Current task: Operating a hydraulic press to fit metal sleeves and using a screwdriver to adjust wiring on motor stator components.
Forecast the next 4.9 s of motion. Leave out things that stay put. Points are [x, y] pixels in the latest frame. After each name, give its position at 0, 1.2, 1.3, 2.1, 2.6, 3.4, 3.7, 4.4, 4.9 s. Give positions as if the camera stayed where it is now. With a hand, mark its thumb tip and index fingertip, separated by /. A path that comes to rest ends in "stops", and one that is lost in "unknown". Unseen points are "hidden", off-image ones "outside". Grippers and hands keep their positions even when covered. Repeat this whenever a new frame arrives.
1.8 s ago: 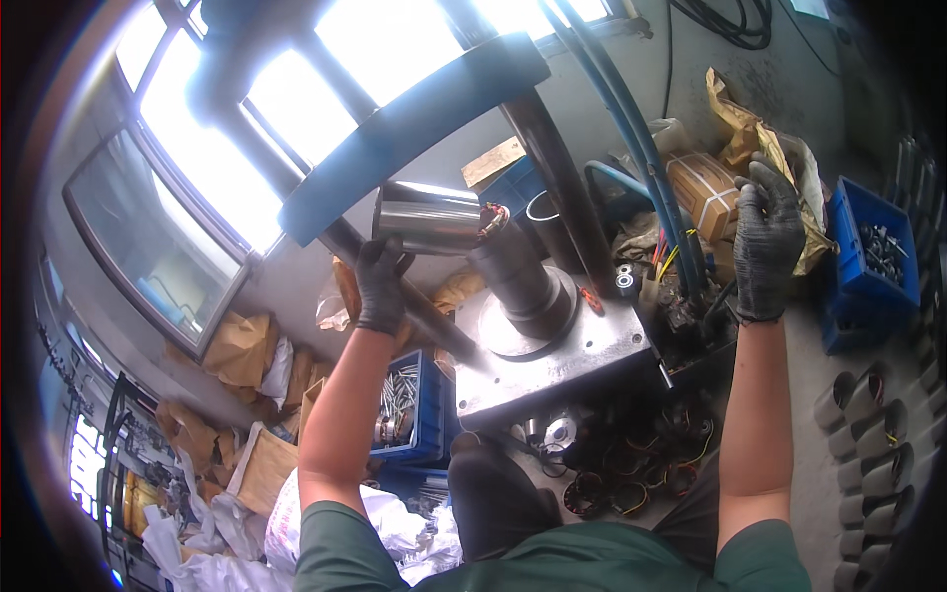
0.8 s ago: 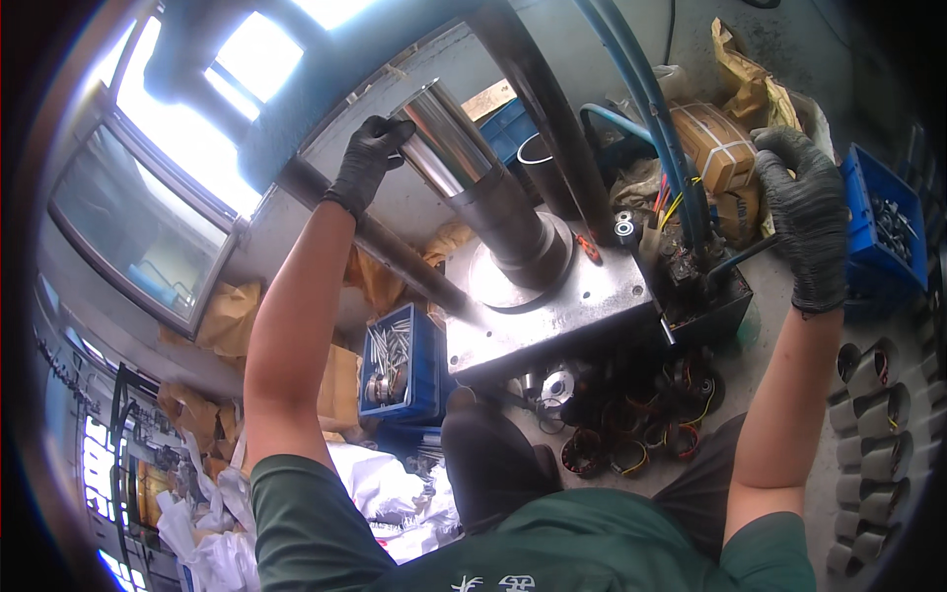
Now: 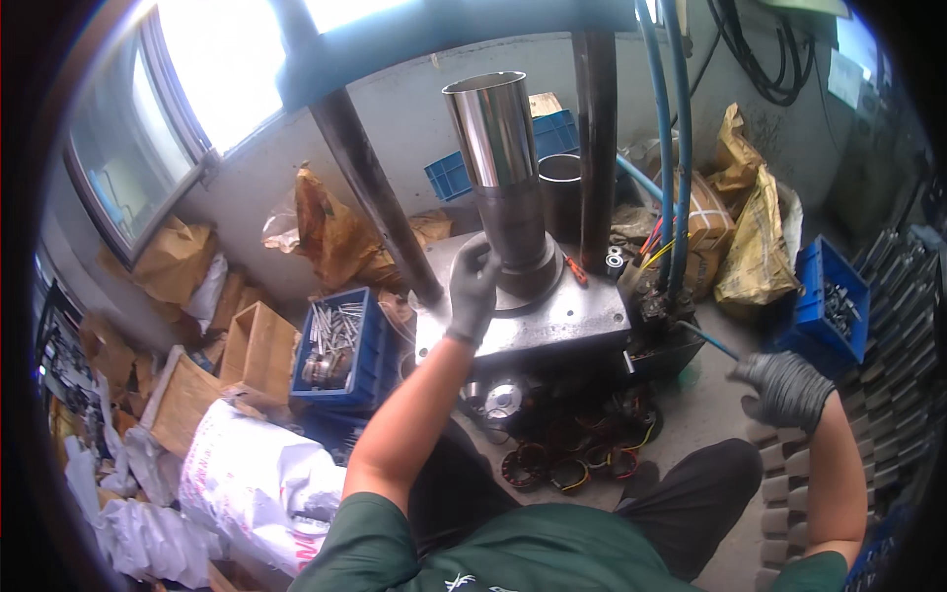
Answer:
press lever with ball knob: [721, 345] [719, 369] [719, 368] [718, 375] [721, 373] [714, 354] [727, 305] [720, 369] [721, 368]
left hand: [496, 254]/[486, 239] [544, 344]/[544, 326] [551, 350]/[550, 333] [529, 282]/[501, 244] stops
right hand: [751, 396]/[739, 369] [743, 436]/[742, 424] [744, 435]/[742, 423] [735, 449]/[745, 444] [742, 448]/[752, 447] [771, 394]/[763, 380] [797, 240]/[787, 221] [741, 438]/[748, 435] [744, 435]/[752, 434]

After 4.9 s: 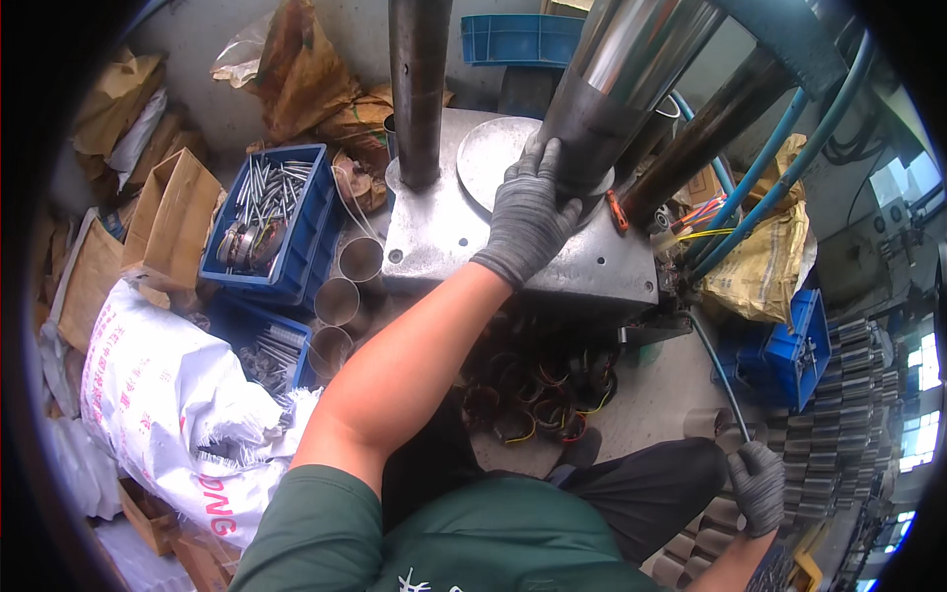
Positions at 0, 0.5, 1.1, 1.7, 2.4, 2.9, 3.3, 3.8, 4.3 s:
press lever with ball knob: [724, 379] [724, 379] [725, 378] [729, 377] [730, 374] [731, 375] [741, 361] [765, 303] [775, 303]
right hand: [733, 458]/[739, 459] [734, 460]/[736, 458] [736, 462]/[735, 455] [745, 463]/[742, 442] [748, 459]/[742, 444] [745, 462]/[736, 448] [799, 411]/[798, 392] [850, 255]/[857, 236] [835, 237]/[837, 227]

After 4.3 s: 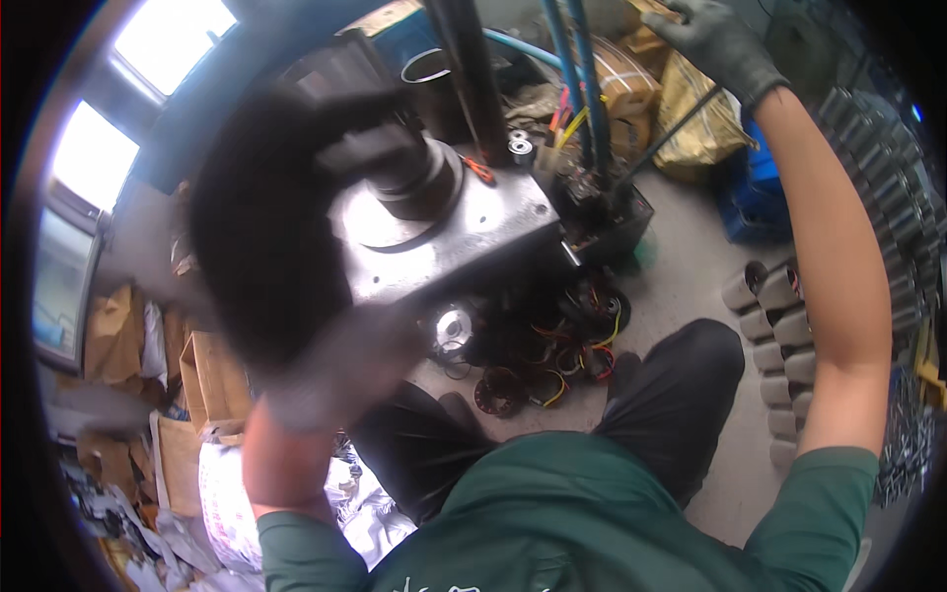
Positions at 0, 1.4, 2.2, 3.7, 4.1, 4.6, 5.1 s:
shiny steel sleeve: [343, 77] [343, 77] [343, 77] [499, 236] [514, 248] [727, 268] [814, 287]
dark steel cylindrical press fixture: [363, 175] [363, 175] [363, 175] [421, 191] [442, 194] [463, 229] [477, 224]
press lever with ball knob: [679, 126] [662, 137] [631, 208] [680, 223] stops
right hand: [644, 17]/[644, 7] [647, 24]/[661, 22] [590, 218]/[576, 182] [540, 267]/[526, 261] [543, 288]/[532, 285] [709, 289]/[707, 293] [804, 272]/[801, 277]

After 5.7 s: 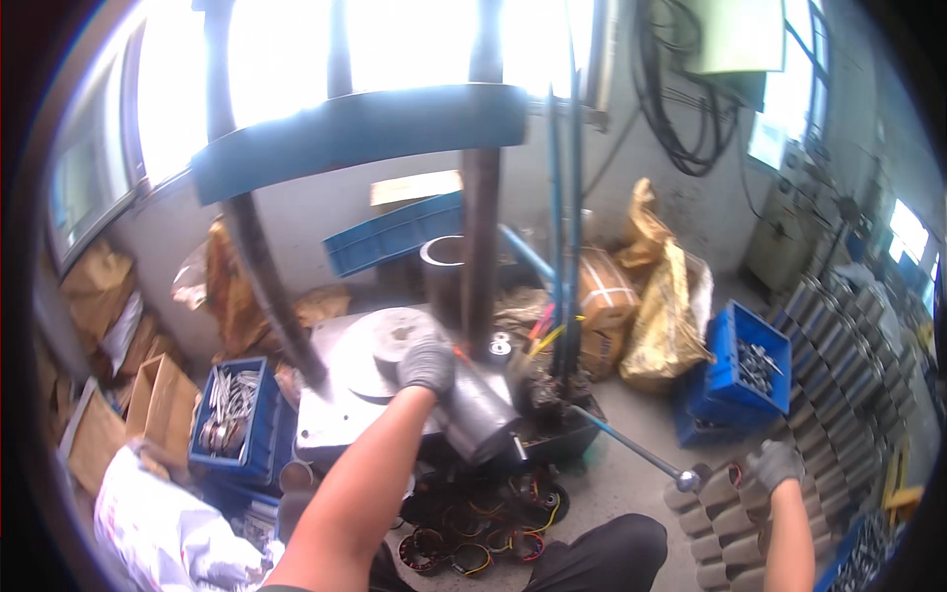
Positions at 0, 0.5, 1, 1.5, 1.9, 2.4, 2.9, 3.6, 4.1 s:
dark steel cylindrical press fixture: [472, 411] [475, 409] [461, 377] [420, 310] [407, 296] [382, 302] stops
motor stator with red windings and lead wires: hidden hidden hidden hidden hidden hidden hidden [476, 442] [459, 417]
left hand: [439, 353]/[441, 341] [450, 392]/[439, 368] [431, 382]/[451, 386] [425, 338]/[447, 338] [390, 335]/[398, 336] [355, 347]/[378, 355] [366, 351]/[388, 355] [451, 429]/[449, 407] [437, 422]/[435, 394]
right hand: [750, 457]/[761, 459] [492, 432]/[490, 422] [453, 398]/[462, 374] [408, 304]/[406, 304] [367, 248]/[390, 240] [480, 512]/[473, 494] [489, 507]/[480, 485] [513, 404]/[489, 406] [492, 378]/[481, 385]

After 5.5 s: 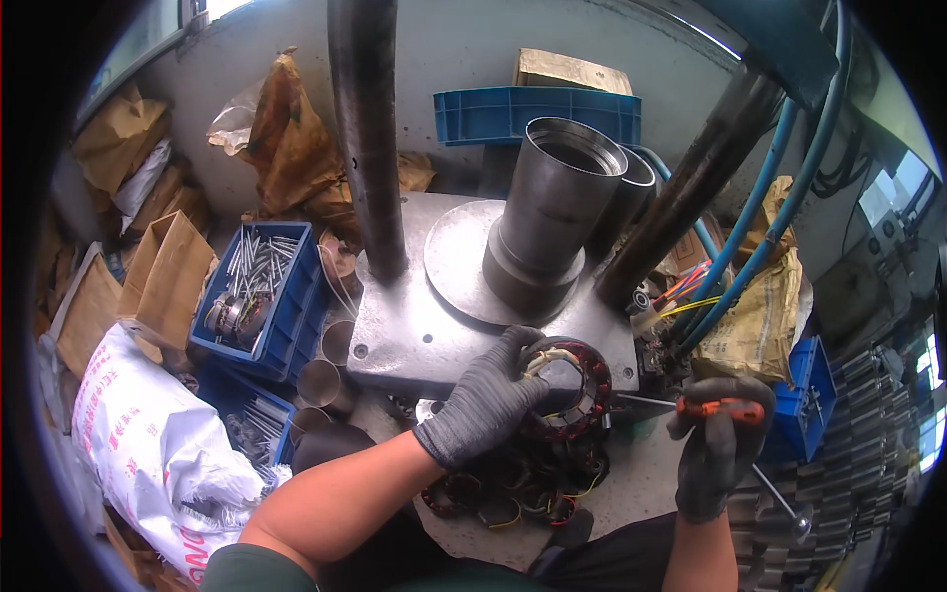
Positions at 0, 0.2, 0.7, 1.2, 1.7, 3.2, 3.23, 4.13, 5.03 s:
motor stator with red windings and lead wires: [562, 388] [565, 400] [570, 414] [558, 405] [562, 405] [555, 391] [556, 387] [565, 404] [558, 428]
orange-handled screwdriver: [698, 407] [685, 422] [650, 436] [663, 444] [698, 441] [688, 438] [688, 437] [679, 438] [691, 445]
left hand: [540, 387]/[543, 339] [544, 402]/[550, 353] [553, 415]/[560, 367] [542, 406]/[549, 363] [542, 405]/[553, 354] [535, 387]/[542, 344] [535, 383]/[540, 345] [545, 409]/[552, 353] [547, 427]/[556, 386]
right hand: [707, 415]/[733, 378] [690, 429]/[714, 393] [640, 435]/[662, 409] [653, 458]/[681, 430] [692, 451]/[696, 418] [677, 461]/[708, 415] [679, 457]/[712, 412] [654, 459]/[696, 430] [666, 464]/[708, 430]

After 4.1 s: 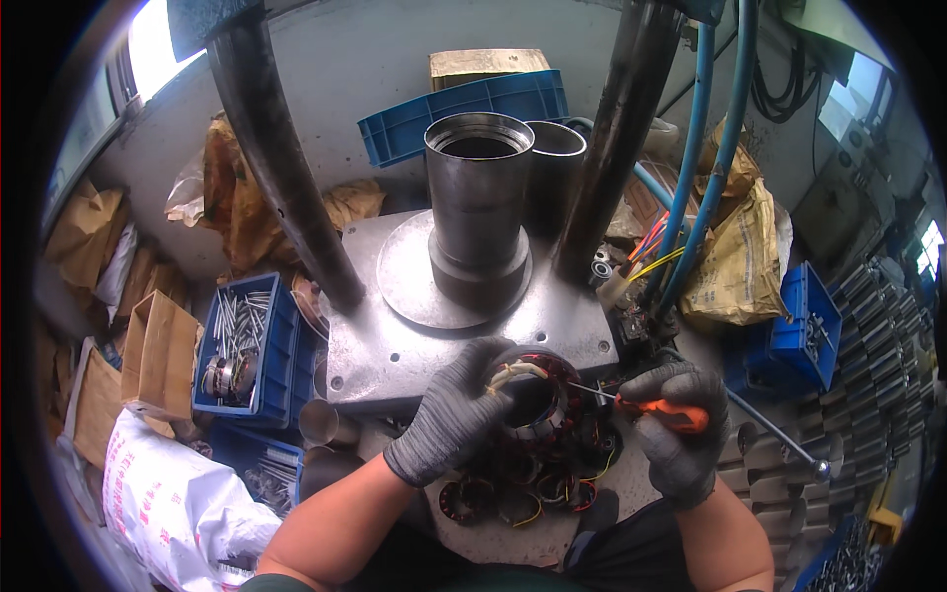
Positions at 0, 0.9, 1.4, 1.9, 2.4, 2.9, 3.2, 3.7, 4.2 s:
motor stator with red windings and lead wires: [534, 392] [534, 417] [538, 421] [544, 434] [539, 427] [538, 427] [539, 424] [531, 421] [540, 428]
orange-handled screwdriver: [648, 407] [660, 413] [623, 430] [658, 408] [633, 435] [645, 402] [636, 431] [628, 416] [650, 430]
left hand: [512, 401]/[511, 344] [520, 418]/[525, 375] [538, 430]/[536, 383] [551, 437]/[549, 392] [531, 430]/[539, 388] [539, 431]/[543, 389] [543, 429]/[542, 385] [533, 426]/[527, 378] [543, 432]/[544, 392]
right hand: [631, 432]/[666, 394] [644, 436]/[679, 392] [602, 437]/[619, 407] [639, 422]/[650, 399] [614, 451]/[623, 424] [633, 421]/[642, 393] [620, 445]/[637, 417] [615, 441]/[616, 413] [634, 450]/[645, 421]

